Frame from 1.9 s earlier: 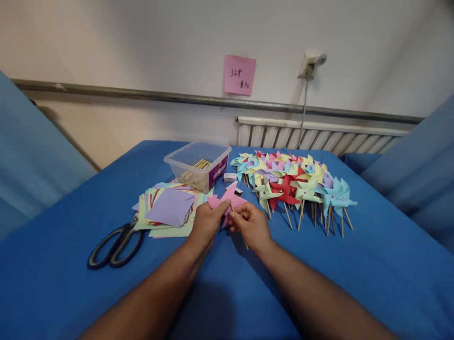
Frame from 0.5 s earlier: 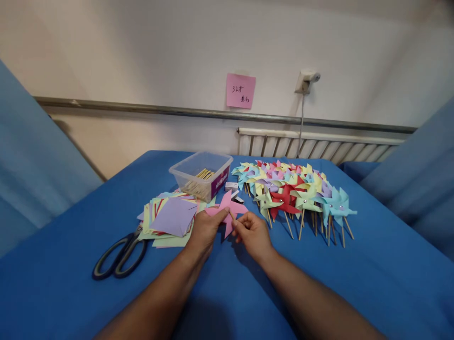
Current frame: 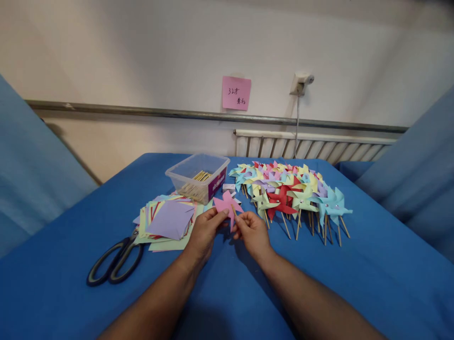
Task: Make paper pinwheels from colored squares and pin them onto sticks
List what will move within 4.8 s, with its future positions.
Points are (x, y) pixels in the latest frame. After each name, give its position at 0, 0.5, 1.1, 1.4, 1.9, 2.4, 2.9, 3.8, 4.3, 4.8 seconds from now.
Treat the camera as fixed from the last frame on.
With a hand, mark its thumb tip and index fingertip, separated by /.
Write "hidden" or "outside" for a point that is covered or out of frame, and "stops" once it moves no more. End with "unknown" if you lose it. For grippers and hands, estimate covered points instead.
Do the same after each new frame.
pink paper pinwheel on a stick: (228, 207) (237, 204) (228, 211) (225, 210) (232, 217) (233, 216) (233, 216) (233, 222) (238, 226) (233, 222)
left hand: (229, 211)/(232, 213) (223, 207)/(221, 203) (230, 211)/(230, 213) (226, 209)/(226, 207) (235, 218)/(233, 216) (234, 217)/(233, 214) (234, 216)/(232, 216) (239, 223)/(237, 222) (238, 226)/(239, 223) (235, 223)/(233, 224)
right hand: (235, 215)/(237, 222) (237, 213)/(234, 219) (226, 222)/(226, 226) (235, 216)/(234, 222) (238, 216)/(241, 221) (239, 214)/(242, 221) (240, 215)/(242, 222) (238, 216)/(241, 219) (246, 217)/(241, 213) (244, 214)/(245, 216)

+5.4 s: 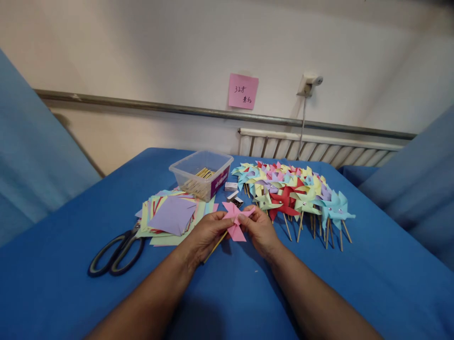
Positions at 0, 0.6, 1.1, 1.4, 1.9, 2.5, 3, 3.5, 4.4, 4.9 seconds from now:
left hand: (240, 223)/(236, 221) (236, 221)/(234, 220) (237, 220)/(237, 215) (234, 214)/(235, 211) (234, 214)/(232, 212) (236, 215)/(234, 216) (238, 220)/(238, 219) (238, 220)/(238, 218) (239, 222)/(238, 219) (239, 224)/(240, 221)
right hand: (240, 217)/(244, 215) (248, 210)/(248, 214) (243, 214)/(246, 215) (238, 217)/(238, 213) (239, 215)/(239, 220) (239, 214)/(242, 220) (249, 206)/(244, 207) (247, 208)/(243, 211) (251, 205)/(249, 215) (255, 206)/(249, 206)

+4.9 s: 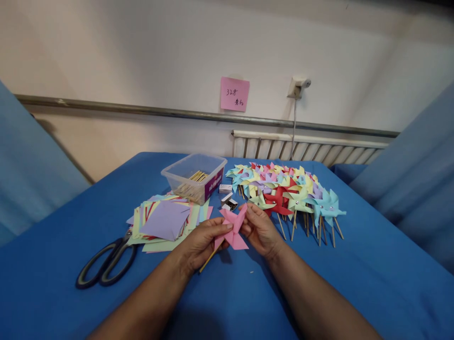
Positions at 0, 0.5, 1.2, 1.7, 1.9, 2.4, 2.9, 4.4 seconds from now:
pink paper pinwheel on a stick: (232, 227) (232, 230) (220, 217) (222, 218) stops
left hand: (233, 227)/(234, 224) (236, 229)/(236, 227) (221, 215)/(220, 214) (225, 217)/(223, 214) (225, 218)/(222, 215) (226, 217)/(224, 215) (225, 218)/(224, 215) (227, 219)/(228, 216)
right hand: (247, 208)/(242, 208) (247, 209)/(248, 219) (226, 231)/(233, 209) (222, 235)/(227, 218) (224, 233)/(227, 222) (228, 227)/(227, 222) (232, 222)/(234, 218) (232, 219)/(232, 219)

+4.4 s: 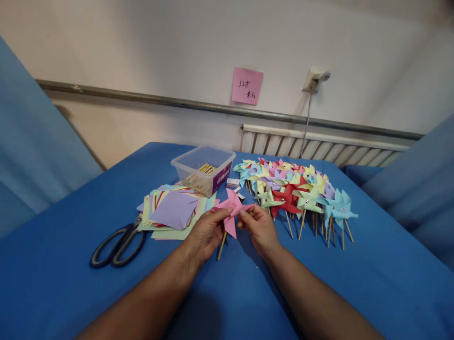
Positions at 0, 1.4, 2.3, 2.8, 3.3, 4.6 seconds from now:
left hand: (236, 211)/(236, 209) (231, 208)/(228, 210) (228, 205)/(223, 208) (231, 208)/(225, 210) (225, 200)/(228, 200) (228, 203)/(227, 207)
right hand: (240, 212)/(240, 213) (233, 219)/(238, 224) (220, 237)/(222, 233) (217, 233)/(224, 241) (229, 224)/(230, 232) (225, 228)/(228, 235)

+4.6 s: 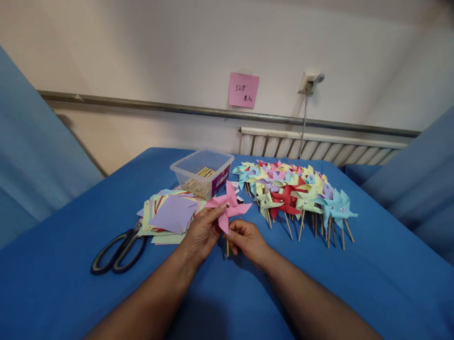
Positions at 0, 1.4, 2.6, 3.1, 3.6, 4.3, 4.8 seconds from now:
pink paper pinwheel on a stick: (228, 207) (224, 207) (287, 202) (353, 207) (346, 204) (353, 216) (353, 216)
left hand: (227, 206)/(226, 210) (229, 206)/(226, 212) (241, 213)/(242, 203) (248, 219)/(248, 215) (251, 221)/(250, 219) (247, 239)/(252, 237) (249, 238)/(251, 236)
right hand: (224, 231)/(228, 238) (217, 233)/(224, 234) (287, 226)/(287, 228) (359, 230)/(353, 231) (354, 228)/(350, 229) (246, 224)/(237, 222) (248, 222)/(241, 220)

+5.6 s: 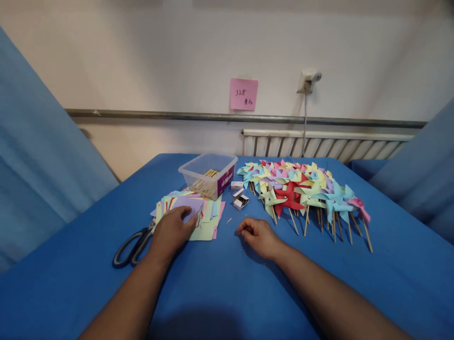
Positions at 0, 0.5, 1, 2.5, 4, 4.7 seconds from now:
purple paper square with diagonal cuts: (186, 207) (177, 201) (170, 192) (235, 218) (235, 208) (231, 212)
left hand: (197, 216)/(192, 210) (183, 212)/(183, 213) (171, 201)/(164, 197) (223, 202)/(228, 210) (236, 214)/(233, 218) (231, 210)/(238, 208)
right hand: (245, 233)/(237, 234) (244, 235)/(237, 235) (242, 235)/(236, 235) (243, 220)/(241, 215) (246, 215)/(251, 223) (244, 219)/(246, 222)

